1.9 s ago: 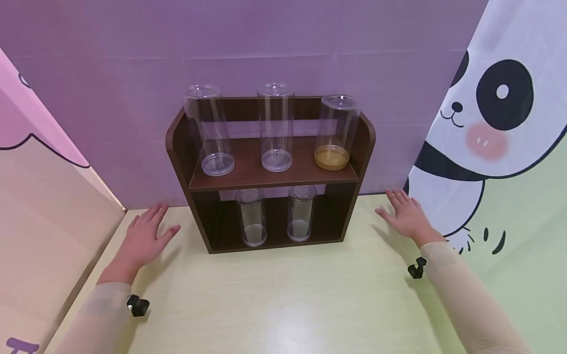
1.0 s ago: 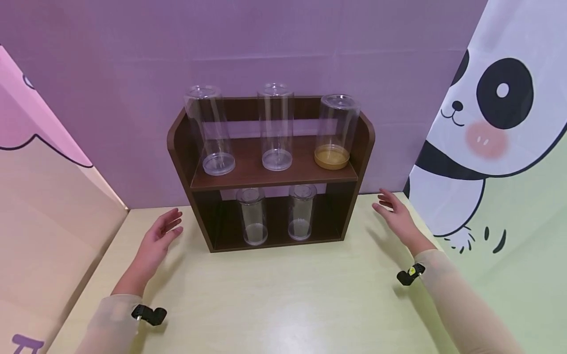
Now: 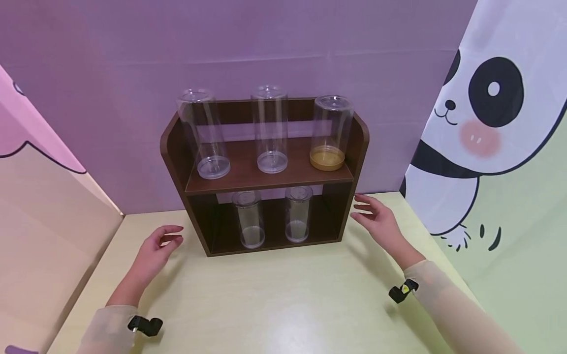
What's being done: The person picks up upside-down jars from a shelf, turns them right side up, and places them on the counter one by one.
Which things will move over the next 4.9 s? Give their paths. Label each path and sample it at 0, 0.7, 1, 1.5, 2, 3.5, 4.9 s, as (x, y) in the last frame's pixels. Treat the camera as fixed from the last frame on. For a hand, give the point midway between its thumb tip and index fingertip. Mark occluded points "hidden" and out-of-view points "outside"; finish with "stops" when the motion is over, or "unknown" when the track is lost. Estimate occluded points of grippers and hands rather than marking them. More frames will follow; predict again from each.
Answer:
left hand: (177, 231) (178, 235) (178, 236) (188, 244) (209, 253) (242, 228) (248, 236)

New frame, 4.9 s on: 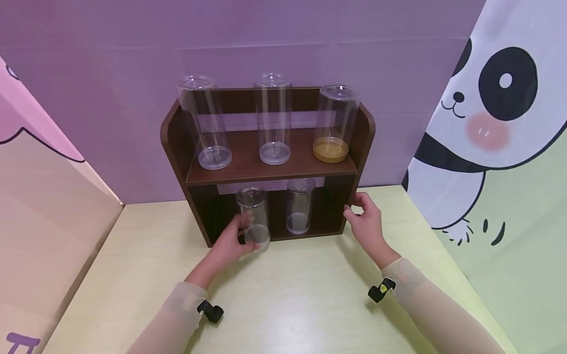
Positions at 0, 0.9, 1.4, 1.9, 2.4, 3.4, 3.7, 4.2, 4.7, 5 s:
clear plastic jar with lid: (254, 218) (265, 233) (267, 235) (280, 241) (283, 244) (284, 235) (284, 235) (282, 233) (276, 232) (277, 241)
left hand: (249, 228) (258, 245) (261, 243) (270, 252) (275, 256) (253, 244) (250, 239) (246, 230) (248, 222) (255, 219)
right hand: (337, 201) (337, 201) (335, 206) (279, 222) (272, 227) (301, 226) (303, 231) (301, 236) (292, 247) (283, 254)

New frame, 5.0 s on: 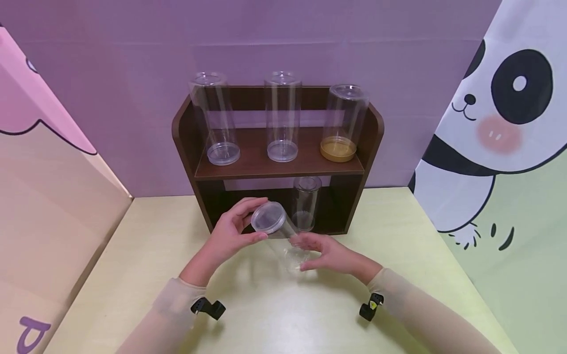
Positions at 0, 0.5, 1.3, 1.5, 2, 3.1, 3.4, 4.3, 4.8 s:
clear plastic jar with lid: (283, 238) (281, 239) (278, 238) (276, 237) (258, 237) (217, 235) stops
left hand: (261, 216) (273, 216) (269, 216) (264, 214) (248, 214) (205, 215) (203, 215) (206, 217) (206, 219)
right hand: (288, 251) (276, 252) (276, 254) (276, 253) (282, 253) (287, 253) stops

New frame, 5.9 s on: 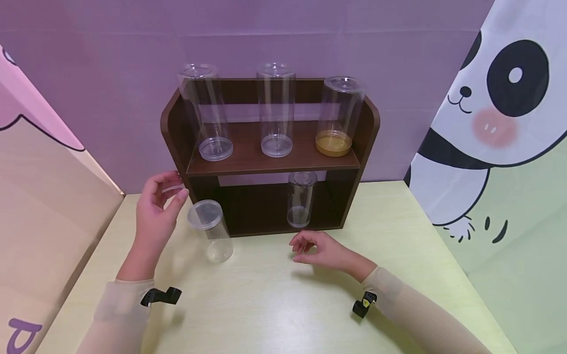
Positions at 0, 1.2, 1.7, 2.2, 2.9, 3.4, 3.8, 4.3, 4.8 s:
clear plastic jar with lid: (300, 199) (300, 199) (300, 199) (301, 199) (301, 199) (302, 199) (296, 212) (292, 221) (290, 226)
left hand: (177, 182) (179, 161) (179, 161) (178, 161) (179, 162) (179, 162) (179, 161) (179, 162) (209, 180)
right hand: (285, 251) (289, 245) (299, 219) (294, 210) (292, 211) (291, 211) (288, 225) (284, 238) (283, 239)

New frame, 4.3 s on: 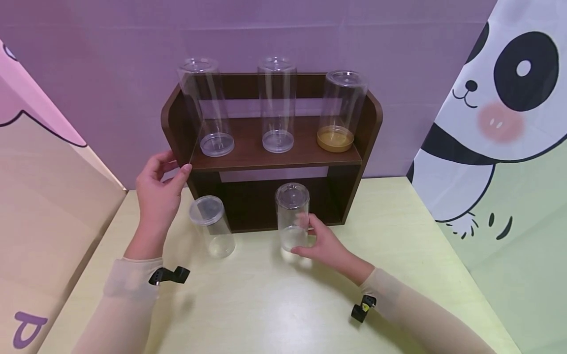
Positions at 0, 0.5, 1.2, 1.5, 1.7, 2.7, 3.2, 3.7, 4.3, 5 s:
clear plastic jar with lid: (293, 217) (292, 222) (283, 229) (282, 230) (283, 229) (294, 221) (295, 222) (297, 219) (289, 231) (287, 234)
left hand: (180, 159) (210, 176) (275, 211) (275, 213) (271, 212) (253, 224) (254, 229) (260, 237) (273, 249) (278, 252)
right hand: (286, 235) (284, 236) (277, 243) (277, 242) (281, 242) (311, 219) (316, 215) (316, 205) (291, 208) (283, 212)

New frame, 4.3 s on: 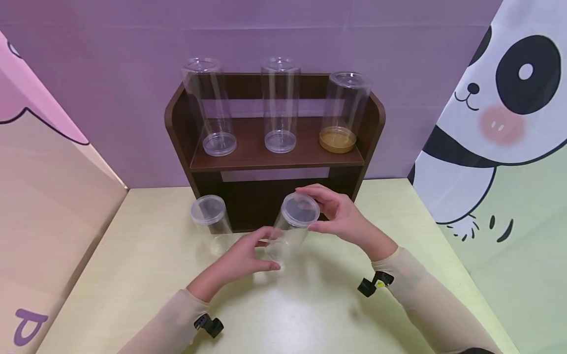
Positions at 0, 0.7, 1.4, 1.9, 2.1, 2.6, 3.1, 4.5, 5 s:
clear plastic jar with lid: (291, 231) (288, 234) (288, 230) (269, 224) (260, 224) (249, 223) stops
left hand: (274, 249) (279, 252) (261, 255) (249, 265) (247, 268) stops
right hand: (293, 208) (285, 212) (283, 208) (263, 203) (253, 203) (241, 203) (238, 207) (259, 203) (300, 198)

